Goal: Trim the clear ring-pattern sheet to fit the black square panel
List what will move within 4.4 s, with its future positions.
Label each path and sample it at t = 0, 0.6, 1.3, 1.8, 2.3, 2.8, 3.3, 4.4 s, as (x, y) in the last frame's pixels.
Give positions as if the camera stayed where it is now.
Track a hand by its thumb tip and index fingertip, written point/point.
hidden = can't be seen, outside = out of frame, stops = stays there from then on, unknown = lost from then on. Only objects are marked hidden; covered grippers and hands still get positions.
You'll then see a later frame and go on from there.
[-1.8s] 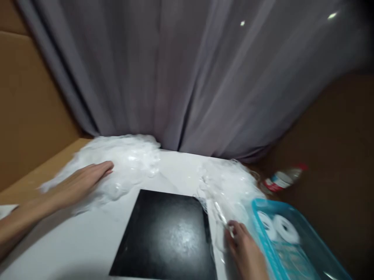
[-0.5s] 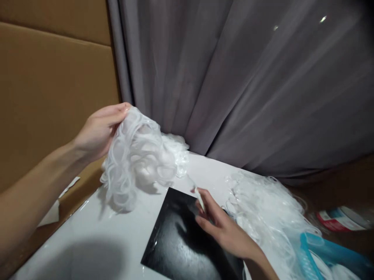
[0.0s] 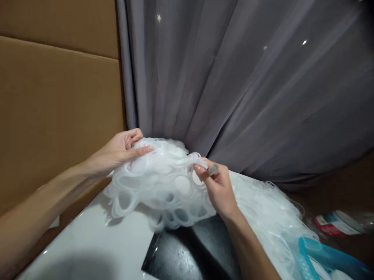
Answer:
slim silver craft knife: (212, 170) (217, 142) (188, 163) (184, 193) (182, 217) (181, 216) (174, 216) (170, 215)
clear ring-pattern sheet: (164, 187) (192, 176) (159, 181) (154, 196) (160, 196) stops
left hand: (153, 149)/(134, 143) (164, 139)/(168, 133) (153, 127)/(159, 136) (162, 169)/(157, 173) (157, 231)/(153, 231) (157, 224)/(155, 234) (152, 219)/(147, 229) (152, 221)/(150, 229)
right hand: (195, 163)/(199, 178) (203, 141)/(211, 152) (171, 149)/(167, 140) (175, 188)/(180, 199) (163, 217)/(162, 226) (161, 214)/(162, 227) (157, 211)/(155, 219) (158, 215)/(156, 224)

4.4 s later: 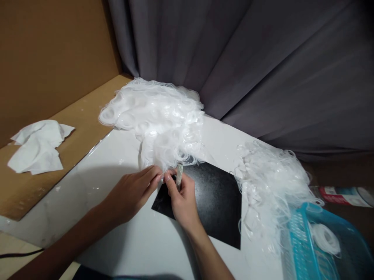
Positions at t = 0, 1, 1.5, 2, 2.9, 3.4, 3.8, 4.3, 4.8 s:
slim silver craft knife: (179, 174) (181, 177) (213, 188) (359, 210) outside hidden hidden hidden hidden
clear ring-pattern sheet: (168, 152) (169, 151) (161, 162) (232, 149) (269, 188) (286, 202) (309, 220) (371, 268) (299, 260)
clear ring-pattern sheet: hidden hidden (111, 129) (135, 107) (151, 132) (147, 123) (122, 123) (82, 123) (82, 123)
left hand: (159, 178)/(156, 184) (162, 175)/(158, 183) (77, 96)/(62, 117) (74, 50)/(74, 64) (174, 152)/(182, 153) (113, 53)/(126, 73) unknown
right hand: (166, 174)/(164, 181) (166, 176)/(164, 179) (204, 181)/(204, 181) (347, 202)/(353, 200) outside unknown

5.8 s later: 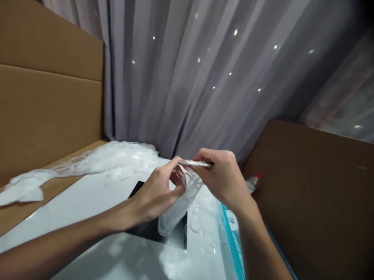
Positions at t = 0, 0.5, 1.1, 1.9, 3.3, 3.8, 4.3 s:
slim silver craft knife: (196, 163) (152, 148) (173, 164) (205, 182) (153, 189) (156, 245) (226, 196)
clear ring-pattern sheet: (180, 204) (117, 225) (165, 211) (146, 228) (142, 229) (140, 226) (147, 236)
left hand: (188, 183)/(192, 171) (135, 172)/(143, 167) (134, 167)/(140, 170) unknown
right hand: (191, 161)/(194, 170) (144, 146)/(154, 160) (162, 170)/(187, 184) (188, 183)/(197, 195) (150, 187)/(150, 190) (159, 232)/(155, 228) (224, 197)/(228, 202)

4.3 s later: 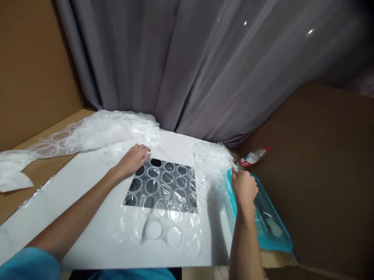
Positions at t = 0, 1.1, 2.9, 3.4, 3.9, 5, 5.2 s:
slim silver craft knife: (235, 168) (209, 190) (201, 229) (214, 229) (205, 197) (180, 174) (181, 176)
left hand: (152, 153)/(152, 152) (116, 215)/(113, 221) (103, 217)/(98, 229) (99, 219)/(96, 222) (115, 180)/(114, 175) (162, 183)/(168, 175) (162, 183)/(169, 175)
right hand: (234, 170)/(235, 173) (206, 192)/(205, 193) (198, 232)/(200, 238) (206, 232)/(209, 233) (201, 201)/(198, 210) (171, 172)/(169, 174) (172, 172)/(169, 174)

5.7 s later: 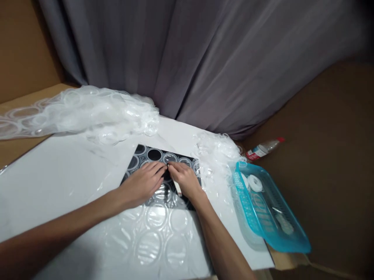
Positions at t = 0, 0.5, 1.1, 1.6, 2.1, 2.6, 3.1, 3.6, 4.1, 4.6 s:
slim silver craft knife: (177, 187) (229, 166) (207, 174) (203, 176) (197, 180) (205, 176) (220, 180) (210, 189) (247, 162) (220, 197)
left hand: (165, 180)/(168, 171) (164, 181)/(172, 169) (182, 189)/(187, 181) (180, 190)/(185, 179) (180, 189)/(185, 179) (180, 188)/(185, 179) (180, 189)/(187, 178) (181, 192)/(187, 180) (179, 191)/(189, 179) (192, 212)/(198, 196)
right hand: (170, 173)/(165, 173) (222, 159)/(222, 159) (191, 167)/(190, 168) (187, 170)/(187, 172) (186, 173)/(183, 175) (196, 163)/(194, 163) (206, 172)/(206, 176) (198, 179)/(194, 180) (235, 153)/(236, 157) (202, 189)/(201, 191)

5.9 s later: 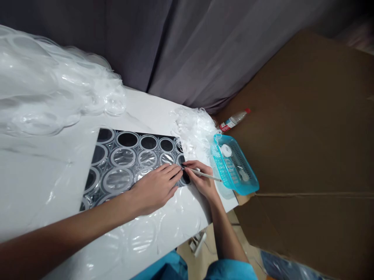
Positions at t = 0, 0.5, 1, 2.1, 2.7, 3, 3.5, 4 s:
slim silver craft knife: (203, 174) (197, 187) (222, 132) (187, 183) (204, 143) (212, 152) (190, 166) (191, 166)
left hand: (179, 186)/(185, 172) (180, 186)/(184, 172) (178, 187)/(184, 172) (168, 191)/(171, 175) stops
right hand: (187, 168)/(185, 171) (185, 172)/(179, 173) (212, 125)/(211, 128) (171, 171)/(166, 171) (194, 134)/(192, 137) (194, 146)/(194, 148) (172, 166)/(173, 168) (172, 166)/(173, 168)

